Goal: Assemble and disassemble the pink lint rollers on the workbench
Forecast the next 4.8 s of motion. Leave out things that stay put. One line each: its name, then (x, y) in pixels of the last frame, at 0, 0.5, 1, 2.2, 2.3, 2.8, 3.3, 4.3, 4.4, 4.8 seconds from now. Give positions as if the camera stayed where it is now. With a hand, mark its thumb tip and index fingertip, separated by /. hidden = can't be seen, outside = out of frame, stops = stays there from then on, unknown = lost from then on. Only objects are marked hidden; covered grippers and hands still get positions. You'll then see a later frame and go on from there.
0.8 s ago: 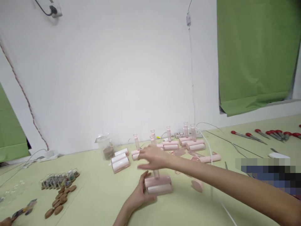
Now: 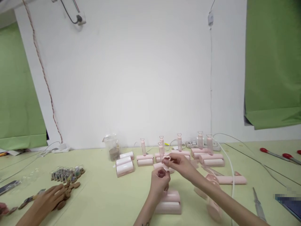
pink lint roller head with cover: (168, 203) (168, 201) (170, 207) (146, 190) (143, 182) (150, 168) stops
translucent pink roller handle: (166, 183) (164, 183) (166, 189) (143, 174) (139, 167) (148, 155) stops
small pink hanging loop cap: (166, 158) (161, 167) (163, 170) (141, 164) (138, 157) (147, 145) stops
white adhesive roll: (125, 168) (125, 168) (125, 168) (125, 168) (125, 168) (128, 165) (129, 173) (183, 191) stops
translucent pink roller cover: (126, 172) (126, 172) (126, 172) (126, 172) (126, 172) (130, 169) (131, 177) (159, 179) (154, 180) (149, 184)
left hand: (173, 169)/(166, 176) (174, 175)/(170, 170) (155, 170)/(168, 175) (140, 197)/(140, 186) (136, 185)/(136, 175) (130, 169)/(123, 161) (128, 179)/(122, 175) (151, 163)/(154, 167) (145, 169)/(145, 167) (168, 184)/(165, 175)
right hand: (164, 160)/(165, 166) (159, 167)/(162, 170) (157, 170)/(151, 167) unknown

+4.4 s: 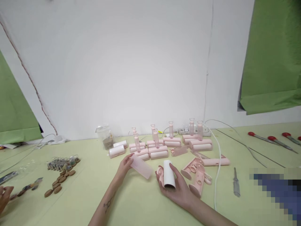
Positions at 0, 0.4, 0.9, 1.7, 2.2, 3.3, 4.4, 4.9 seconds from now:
white adhesive roll: (169, 175) (168, 175) (165, 188) (156, 168) (151, 162) (163, 174) (156, 184) (157, 187)
translucent pink roller cover: (142, 167) (135, 172) stops
round pink end cap: (160, 172) (160, 172) (158, 166) (146, 159) (140, 159) (156, 172) (155, 168) (159, 169)
round pink end cap: (162, 181) (161, 182) (161, 196) (166, 179) (169, 172) (173, 175) (158, 200) (158, 201)
left hand: (135, 157)/(136, 155) (154, 170)/(153, 161) (155, 164)/(161, 163) (147, 165)/(148, 154) (141, 163)/(139, 152) (159, 181)/(160, 167) (157, 171)/(159, 176) (160, 173)/(163, 180)
right hand: (169, 164)/(163, 166) (168, 164)/(161, 165) (160, 173)/(155, 184) (170, 160)/(162, 163) (167, 166)/(169, 163) (172, 168)/(165, 170) (182, 160)/(177, 160) unknown

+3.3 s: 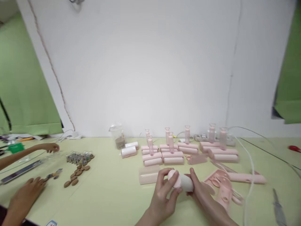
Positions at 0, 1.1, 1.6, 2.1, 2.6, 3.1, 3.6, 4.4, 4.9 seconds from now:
white adhesive roll: (182, 182) (173, 192) (175, 195) (178, 196) (176, 195) (177, 196) (174, 195) (171, 190) (172, 189)
round pink end cap: (174, 179) (170, 173) (175, 176) (177, 177) (175, 176) (175, 176) (175, 177) (170, 173) (168, 172)
round pink end cap: (191, 185) (174, 209) (175, 211) (177, 214) (176, 212) (177, 213) (174, 211) (171, 204) (175, 204)
pink plastic roller frame: (225, 193) (225, 193) (225, 193) (225, 193) (225, 193) (225, 193) (225, 193) (198, 159) (187, 191)
left hand: (177, 189)/(180, 174) (173, 178)/(175, 183) (177, 180)/(180, 188) (179, 182)/(182, 187) (177, 179)/(183, 191) (176, 178)/(182, 190) (176, 179)/(180, 189) (170, 173)/(174, 181) (170, 174)/(181, 186)
right hand: (191, 177)/(182, 177) (202, 169)/(196, 168) unknown

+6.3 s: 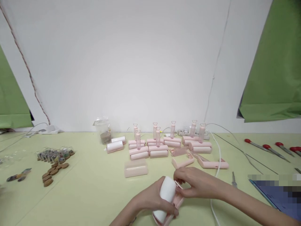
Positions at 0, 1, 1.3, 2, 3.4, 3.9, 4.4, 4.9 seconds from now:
white adhesive roll: (165, 198) (171, 208) (169, 204) (167, 196) (164, 185) (164, 185) (161, 186) (161, 186)
translucent pink roller cover: (136, 168) (136, 168) (136, 168) (136, 168) (165, 193) (166, 194) (163, 190) (162, 190)
pink plastic roller frame: (175, 204) (182, 219) (181, 212) (175, 198) (163, 177) stops
left hand: (177, 218)/(173, 188) outside/(182, 199) outside/(176, 193) (173, 209)/(174, 191) (159, 193)/(153, 168) (159, 194)/(153, 170) (154, 188)/(159, 179) (152, 184)/(150, 167)
right hand: (180, 190)/(181, 188) (193, 212)/(186, 210) (186, 206)/(185, 198) (172, 179)/(171, 181) (168, 180)/(163, 176) (166, 180)/(161, 175) (184, 149)/(180, 149) (189, 164)/(188, 165)

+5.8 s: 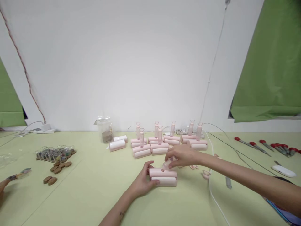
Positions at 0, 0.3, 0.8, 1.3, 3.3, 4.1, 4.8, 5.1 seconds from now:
white adhesive roll: (164, 180) (164, 181) (164, 182) (172, 188) (146, 161) stops
translucent pink roller cover: (164, 183) (164, 185) (165, 186) (174, 191) (146, 165) stops
pink plastic roller frame: (163, 173) (163, 173) (163, 175) (167, 183) (145, 156) stops
translucent pink roller handle: (167, 164) (164, 165) (165, 165) (167, 170) (144, 146) stops
white adhesive roll: (117, 144) (117, 144) (117, 144) (117, 144) (116, 150) (183, 167) (187, 170) (184, 176)
translucent pink roller cover: (118, 148) (118, 148) (118, 148) (118, 148) (119, 153) (183, 165) (170, 177) (170, 177)
round pink end cap: hidden hidden hidden hidden hidden hidden (176, 167) (164, 155)
round pink end cap: hidden hidden hidden hidden hidden hidden (183, 182) (183, 190)
left hand: (158, 181)/(154, 163) (159, 182)/(154, 163) (160, 185)/(155, 170) (169, 193)/(162, 178) (113, 150)/(108, 148) (174, 148)/(169, 156) (172, 175)/(166, 161) (167, 154)/(166, 151)
right hand: (171, 165)/(168, 161) (167, 170)/(167, 169) (164, 173)/(167, 167) (162, 183)/(164, 176) (176, 187)/(168, 183) (181, 158)/(170, 164) (184, 158)/(174, 159) (181, 162)/(170, 168)

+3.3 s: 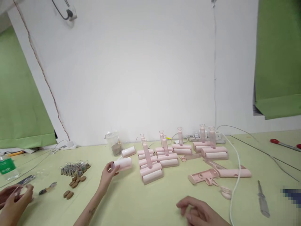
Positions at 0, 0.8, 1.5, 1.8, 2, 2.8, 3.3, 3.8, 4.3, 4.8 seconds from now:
white adhesive roll: (122, 164) (190, 184) (193, 188) (191, 196) (189, 202) (181, 184) (188, 186) (169, 179) (162, 177) (170, 181)
translucent pink roller cover: (124, 168) (185, 183) (166, 198) stops
round pink end cap: hidden hidden (181, 184) (168, 169) (174, 175) (173, 183) (189, 173) (169, 163) (158, 162) (163, 165)
round pink end cap: hidden hidden (190, 203) (191, 213) (190, 222) (192, 186) (188, 195) (170, 192) (164, 189) (176, 196)
pink plastic roller frame: (203, 177) (203, 177) (203, 177) (203, 177) (203, 177) (203, 177) (203, 177) (203, 177) (197, 164) (188, 185)
left hand: (119, 164)/(116, 162) (179, 160)/(176, 169) (178, 193)/(172, 176) (170, 168)/(171, 164) (169, 173)/(177, 171) (180, 192)/(175, 173) (186, 188)/(168, 159) (170, 168)/(170, 167) (161, 165)/(161, 166) (169, 167)/(165, 166)
right hand: (182, 209)/(176, 203) (189, 172)/(177, 179) (190, 173)/(179, 174) (186, 178)/(176, 185) (183, 184)/(178, 200) (200, 170)/(186, 164) (185, 199)/(190, 159) (179, 170)/(175, 159) (186, 168)/(187, 161) (175, 163)/(172, 165)

